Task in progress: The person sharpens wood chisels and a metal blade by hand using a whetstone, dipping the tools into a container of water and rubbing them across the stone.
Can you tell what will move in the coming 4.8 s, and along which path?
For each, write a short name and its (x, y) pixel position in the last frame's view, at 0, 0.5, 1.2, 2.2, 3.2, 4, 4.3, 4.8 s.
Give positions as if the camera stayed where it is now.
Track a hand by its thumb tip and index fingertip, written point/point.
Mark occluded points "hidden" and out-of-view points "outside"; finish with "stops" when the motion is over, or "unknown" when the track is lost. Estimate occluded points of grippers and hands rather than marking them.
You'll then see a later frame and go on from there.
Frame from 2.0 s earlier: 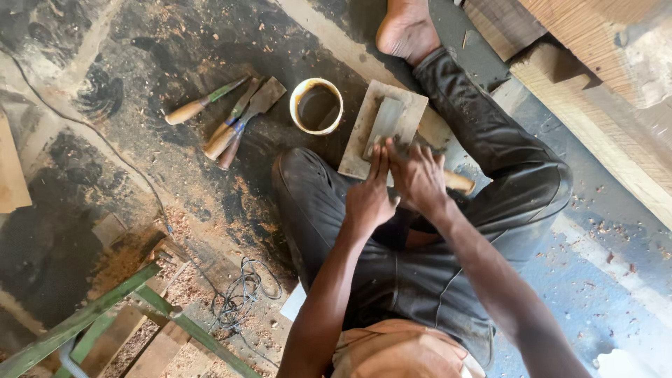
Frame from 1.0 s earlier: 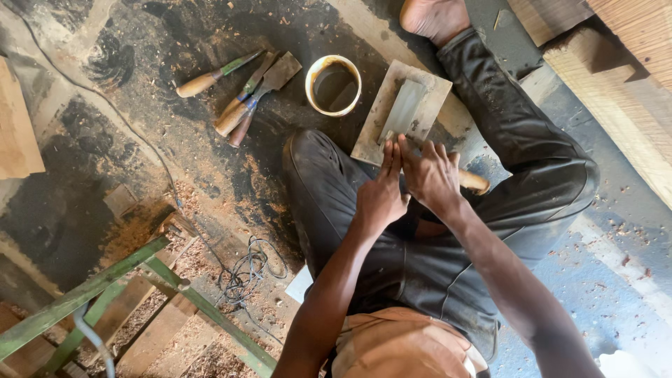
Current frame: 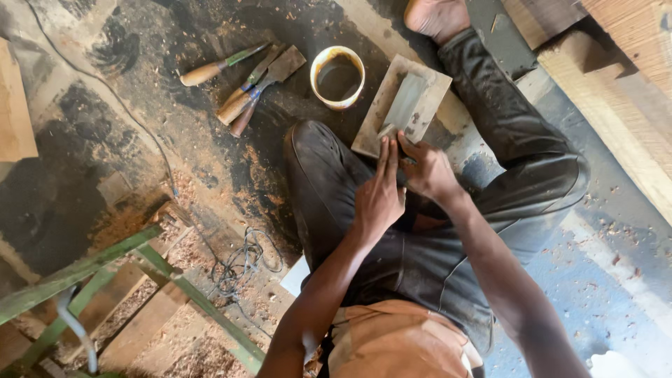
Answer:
wide chisel with wooden handle: (412, 156) (421, 136) (421, 110) (414, 137) (440, 117) (444, 139) (434, 170) (445, 141)
left hand: (396, 190)/(387, 142) (392, 169)/(389, 121) (403, 131)/(394, 89) (386, 157)/(389, 124) (409, 124)/(404, 89) (406, 146)/(402, 108) (403, 185)/(394, 145) (412, 169)/(398, 121)
right hand: (404, 156)/(400, 130) (407, 124)/(421, 118) (398, 125)/(401, 85) (401, 147)/(398, 118) (412, 114)/(411, 83) (413, 130)/(410, 103) (407, 161)/(402, 133) (412, 133)/(413, 101)

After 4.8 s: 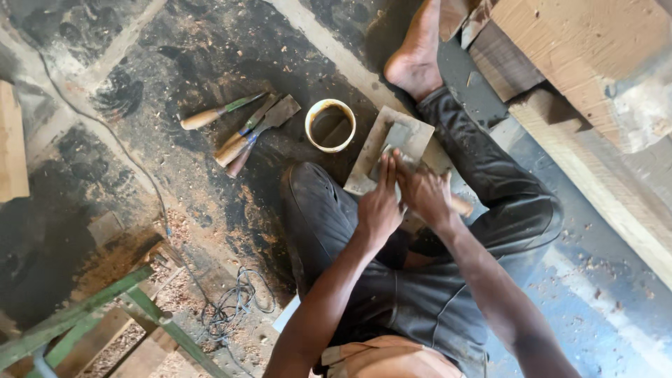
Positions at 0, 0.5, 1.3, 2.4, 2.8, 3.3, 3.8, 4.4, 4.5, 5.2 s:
wide chisel with wooden handle: (428, 182) (442, 161) (409, 205) (410, 163) (391, 192) (394, 209) (405, 168) (431, 166) (432, 172) (418, 197)
left hand: (401, 208)/(385, 166) (413, 172)/(414, 129) (389, 230)/(392, 181) (385, 184)/(392, 137) (370, 212)/(373, 164) (383, 219)/(375, 173) (374, 220)/(364, 189) (404, 182)/(406, 136) (402, 194)/(394, 145) (402, 228)/(380, 178)
right hand: (398, 176)/(396, 148) (409, 160)/(410, 130) (386, 201)/(381, 174) (386, 153)/(389, 133) (369, 185)/(368, 168) (368, 199)/(372, 174) (367, 162)/(382, 129) (403, 165)/(405, 132) (399, 170)/(399, 138) (393, 188)/(387, 164)

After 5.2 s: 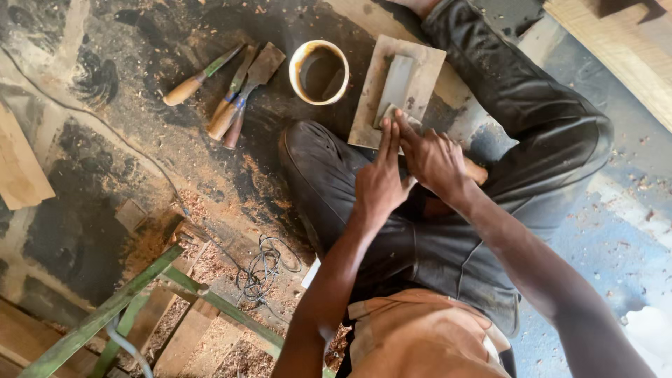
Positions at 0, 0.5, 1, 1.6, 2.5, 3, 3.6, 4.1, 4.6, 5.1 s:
wide chisel with wooden handle: (436, 145) (452, 119) (436, 142) (432, 155) (448, 105) (459, 97) (456, 99) (432, 150) (438, 129) (460, 68)
left hand: (417, 181)/(390, 124) (431, 148)/(401, 95) (411, 172)/(386, 123) (411, 186)/(385, 134) (421, 133)/(396, 77) (433, 117)/(399, 63) (428, 127)/(401, 73) (415, 185)/(389, 135) (433, 164)/(406, 116) (450, 101)/(420, 54)
right hand: (405, 136)/(398, 107) (417, 106)/(410, 78) (396, 133)/(393, 109) (394, 138)/(392, 123) (406, 89)/(403, 74) (418, 81)/(420, 73) (412, 88)/(414, 81) (419, 139)/(408, 129) (421, 113)/(417, 117) (438, 47)/(445, 73)

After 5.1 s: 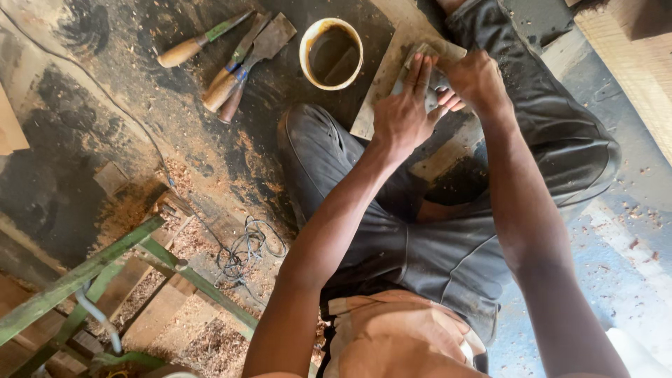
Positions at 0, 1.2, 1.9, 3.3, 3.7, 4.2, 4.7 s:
wide chisel with wooden handle: (462, 76) (451, 91) (421, 183) (441, 200) (436, 199) (432, 198) (430, 203)
left hand: (447, 108)/(423, 55) (446, 125)/(420, 72) (389, 207)/(372, 176) (457, 195)/(445, 158) (460, 198)/(451, 161) (464, 203)/(462, 171) (464, 207)/(468, 175)
right hand: (443, 51)/(446, 78) (432, 73)/(430, 86) (406, 159)/(417, 188) (428, 165)/(423, 199) (421, 163)/(401, 180) (409, 161)/(393, 158) (408, 162)/(390, 160)

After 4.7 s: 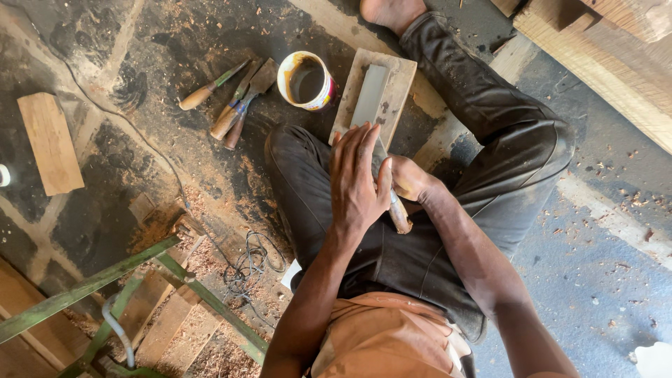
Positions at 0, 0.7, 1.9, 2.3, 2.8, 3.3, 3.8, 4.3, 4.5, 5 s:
wide chisel with wooden handle: (387, 183) (381, 187) (378, 182) (379, 187) (376, 185) (380, 163) (377, 167) (378, 164) (381, 163) (381, 177)
left hand: (389, 160)/(374, 124) (373, 158)/(362, 134) (354, 151)/(345, 133) (350, 147)/(351, 148) (343, 140)/(349, 140) (353, 147)/(353, 144) (352, 143)/(346, 146) (343, 141)/(343, 147) stops
right hand: (379, 161)/(367, 164) (378, 161)/(371, 190) (374, 163)/(382, 197) (374, 168)/(385, 202) (371, 166)/(379, 197) (381, 150)/(375, 164) (376, 158)/(377, 172) (380, 154)/(377, 168) (383, 151)/(379, 166) (379, 169)/(374, 175)

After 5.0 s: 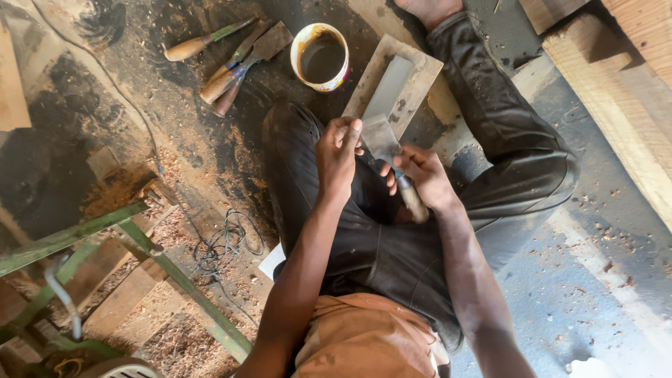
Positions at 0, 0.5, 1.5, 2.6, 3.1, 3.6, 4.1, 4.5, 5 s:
wide chisel with wooden handle: (396, 166) (377, 148) (386, 111) (421, 131) (428, 131) (425, 151) (428, 153) (449, 119) (454, 106)
left hand: (359, 122)/(360, 125) (342, 109)/(351, 112) (354, 116)/(358, 114) (450, 120)/(429, 129) (455, 117)/(430, 133) (447, 142)/(433, 153) (451, 139)/(440, 152) (473, 108)/(476, 102) (481, 91)/(465, 99)
right hand: (396, 157)/(388, 162) (392, 183)/(387, 150) (412, 115)/(394, 119) (431, 147)/(429, 135) (441, 143)/(432, 136) (440, 169)/(436, 156) (453, 164)/(444, 159) (469, 135)/(467, 147) (473, 125)/(466, 127)

